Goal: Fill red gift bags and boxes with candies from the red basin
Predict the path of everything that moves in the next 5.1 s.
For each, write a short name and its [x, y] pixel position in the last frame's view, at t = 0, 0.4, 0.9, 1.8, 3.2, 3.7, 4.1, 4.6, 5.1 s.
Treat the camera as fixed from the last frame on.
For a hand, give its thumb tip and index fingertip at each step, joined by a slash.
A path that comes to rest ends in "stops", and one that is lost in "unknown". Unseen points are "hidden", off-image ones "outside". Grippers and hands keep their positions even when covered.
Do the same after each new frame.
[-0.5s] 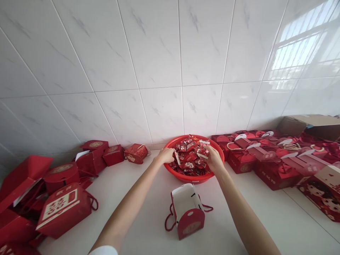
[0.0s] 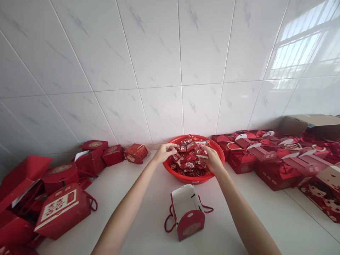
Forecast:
handful of red wrapped candies: [201, 150] [200, 151] [198, 153] [203, 152] [198, 151] [209, 148] [210, 150] [207, 161] [191, 182]
left hand: [178, 151]/[179, 147] [185, 150]/[184, 148] [188, 156]/[189, 154] [175, 157]/[181, 154] [196, 158]/[194, 144] [189, 169]/[185, 170] [190, 162]/[190, 152] [186, 189]/[181, 186] [173, 205]/[181, 195]
right hand: [199, 145]/[199, 146] [196, 148]/[195, 149] [197, 147]/[197, 149] [200, 146]/[201, 147] [195, 148]/[198, 144] [205, 145]/[208, 141] [208, 145]/[208, 142] [199, 167]/[200, 156] [186, 189]/[185, 183]

